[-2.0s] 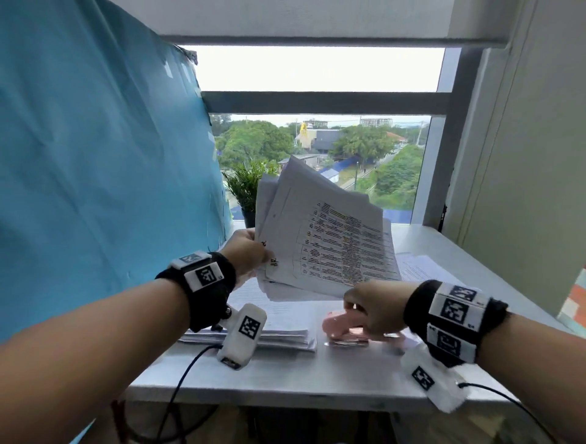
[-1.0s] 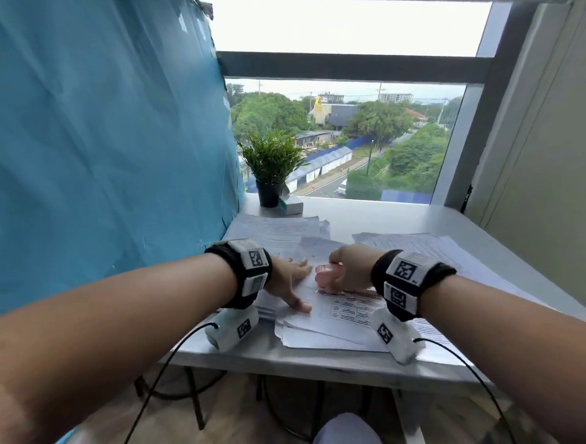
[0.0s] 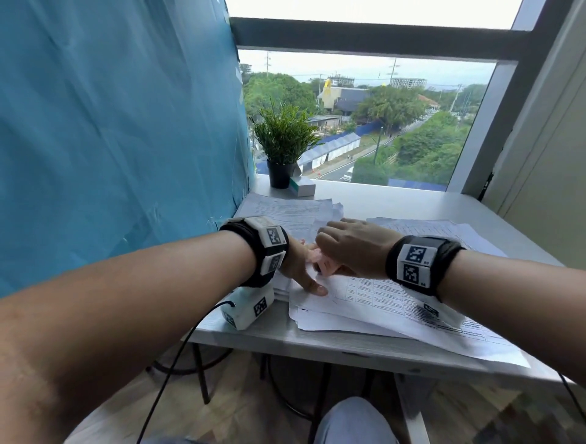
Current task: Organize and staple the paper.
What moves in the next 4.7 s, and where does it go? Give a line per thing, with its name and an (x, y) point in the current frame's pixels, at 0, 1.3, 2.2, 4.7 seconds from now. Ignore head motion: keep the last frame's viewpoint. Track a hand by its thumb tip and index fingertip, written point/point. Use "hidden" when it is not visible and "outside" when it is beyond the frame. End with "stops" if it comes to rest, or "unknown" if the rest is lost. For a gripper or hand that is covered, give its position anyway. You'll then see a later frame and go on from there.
pink stapler: (330, 263) (383, 267) hidden (395, 264)
set of printed sheets marked HR: (385, 298) (387, 292) (379, 294) (365, 280)
left hand: (326, 291)/(324, 265) (322, 294)/(323, 244) (323, 292)/(322, 241) (301, 294)/(311, 265)
right hand: (327, 276)/(322, 249) (349, 277)/(366, 271) (345, 292)/(348, 282) outside

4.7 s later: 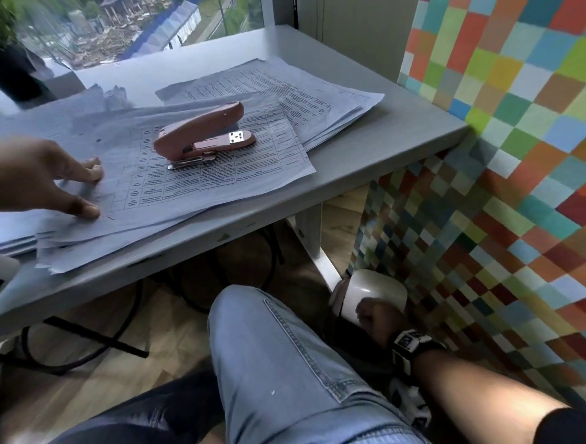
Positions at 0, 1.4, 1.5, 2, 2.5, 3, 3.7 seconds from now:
pink stapler: (201, 136) (162, 180) (160, 179) (126, 196) (155, 183) (169, 177) (218, 149)
set of printed sheets marked HR: (179, 169) (174, 174) (174, 175) (174, 189) (177, 183) (174, 177) (167, 168)
left hand: (94, 225)/(99, 184) (113, 235)/(119, 164) (114, 235)/(118, 177) (106, 230)/(109, 202) (110, 234)/(114, 178) (107, 238)/(110, 161) (109, 237)/(113, 157)
right hand: (359, 317)/(357, 316) (131, 203)/(132, 184) (126, 200)/(128, 183) (86, 225)/(51, 187) (102, 215)/(90, 192) (112, 200)/(118, 190) (165, 173)/(185, 137)

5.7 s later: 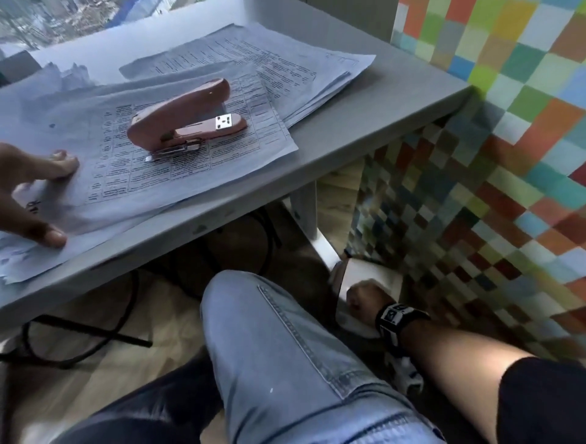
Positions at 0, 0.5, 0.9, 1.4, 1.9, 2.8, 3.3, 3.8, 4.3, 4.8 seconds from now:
pink stapler: (183, 119) (183, 119) (183, 119) (183, 119) (116, 116) hidden hidden hidden hidden hidden
set of printed sheets marked HR: hidden hidden hidden (144, 157) (134, 148) outside outside outside outside outside
small trash bin's white swing lid: (368, 293) (373, 276) (375, 270) (354, 321) hidden hidden hidden hidden hidden hidden
right hand: (354, 311)/(357, 313) (354, 302)/(353, 301) (345, 295)/(347, 296) (203, 204)/(208, 213) (176, 170)/(183, 121) (137, 47)/outside outside outside outside outside

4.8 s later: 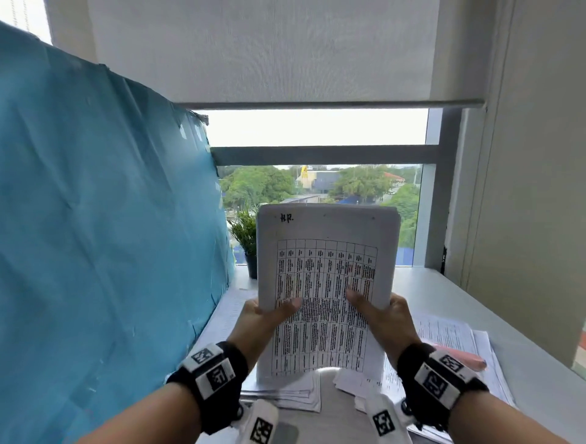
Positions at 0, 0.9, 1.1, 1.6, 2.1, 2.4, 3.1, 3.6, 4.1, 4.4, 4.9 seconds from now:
pink stapler: (456, 358) (428, 368) (426, 362) (376, 223) (347, 231) (358, 227) (404, 375) (402, 372) (406, 365) (435, 349) (452, 369)
set of printed sheets marked HR: (325, 295) (311, 355) (311, 361) (341, 384) (377, 418) (372, 404) (266, 329) (277, 355) (289, 367) stops
set of printed sheets with tables: (440, 366) (440, 366) (440, 366) (440, 366) (440, 366) (440, 366) (440, 366) (440, 366) (467, 417) (491, 404) (390, 284)
left hand: (303, 300)/(289, 297) (266, 283)/(274, 288) (267, 283)/(276, 292) (299, 277)/(313, 292) (327, 279)/(334, 299) (332, 315)/(337, 323) (236, 292)/(232, 292) (325, 339)/(308, 340) (367, 364)/(361, 367) (350, 327)/(361, 332) (294, 257)/(303, 265)
right hand: (348, 292)/(350, 297) (397, 341)/(405, 325) (408, 354)/(422, 344) (388, 188)/(393, 191) (360, 193)/(354, 220) (362, 191)/(362, 211) (385, 386)/(390, 374) (389, 400)/(385, 373) (382, 374)/(388, 373) (414, 351)/(421, 355) (424, 369)/(442, 360)

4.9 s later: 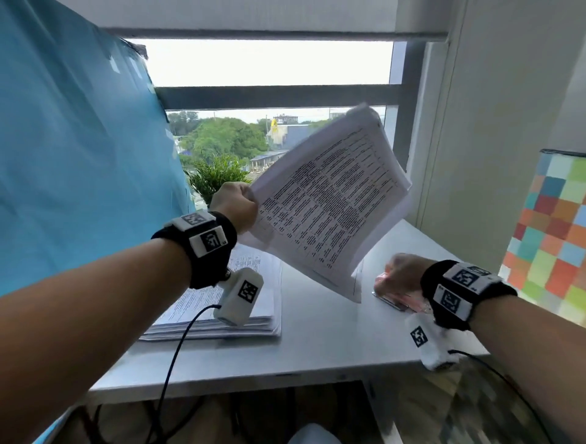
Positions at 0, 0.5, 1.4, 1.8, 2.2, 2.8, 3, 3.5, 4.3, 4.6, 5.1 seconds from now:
pink stapler: (396, 289) (379, 295) (379, 295) (382, 296) (395, 305) (382, 324) (365, 290) (361, 302) (327, 315) (325, 324) (347, 307)
set of printed sheets with tables: (325, 201) (329, 183) (318, 215) (290, 200) (320, 184) (348, 281) (365, 308) (353, 317) (344, 320) (346, 321) (350, 324)
left hand: (250, 199)/(260, 207) (255, 213)/(257, 208) (298, 244)/(296, 229) (269, 199)/(272, 197) (290, 207)/(291, 181) (315, 289)/(292, 245) (323, 312)/(310, 268) (325, 337)/(324, 283) (322, 351)/(319, 300) (338, 367)/(324, 325) (321, 355)/(322, 295)
right hand: (373, 293)/(389, 285) (349, 245)/(347, 243) (343, 244)/(355, 245) (370, 296)/(375, 281) (396, 308)/(386, 298) (383, 342)/(370, 329) (369, 300)/(356, 294) (349, 315)/(352, 297) (318, 327)/(321, 300) (319, 321)/(317, 309) (323, 321)/(318, 301)

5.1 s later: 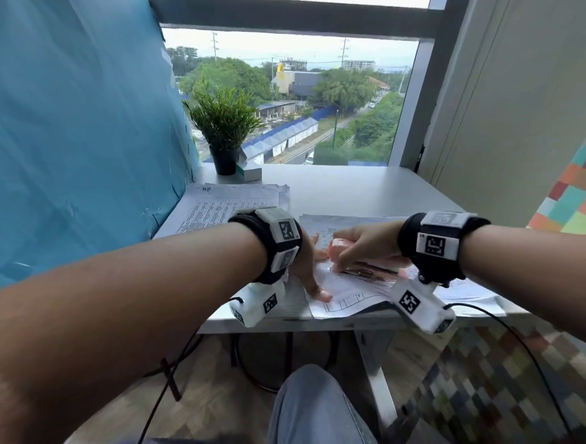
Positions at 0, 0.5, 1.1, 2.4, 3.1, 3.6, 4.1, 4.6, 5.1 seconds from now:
pink stapler: (359, 258) (382, 252) (400, 251) (400, 251) (400, 251) (400, 251) (400, 251) (347, 242) (341, 232)
left hand: (329, 303)/(332, 245) (325, 297)/(333, 239) (326, 296)/(320, 230) (345, 290)/(317, 249) (340, 290)/(317, 247) (333, 287)/(318, 245) (337, 281)/(327, 246) (327, 274)/(311, 229) (329, 275)/(310, 230)
right hand: (334, 270)/(328, 250) (359, 266)/(361, 256) (358, 260)/(352, 247) (426, 433)/(428, 438) outside (421, 427)/(419, 432) (384, 255)/(386, 238) (344, 245)/(341, 238) (337, 241)/(325, 225)

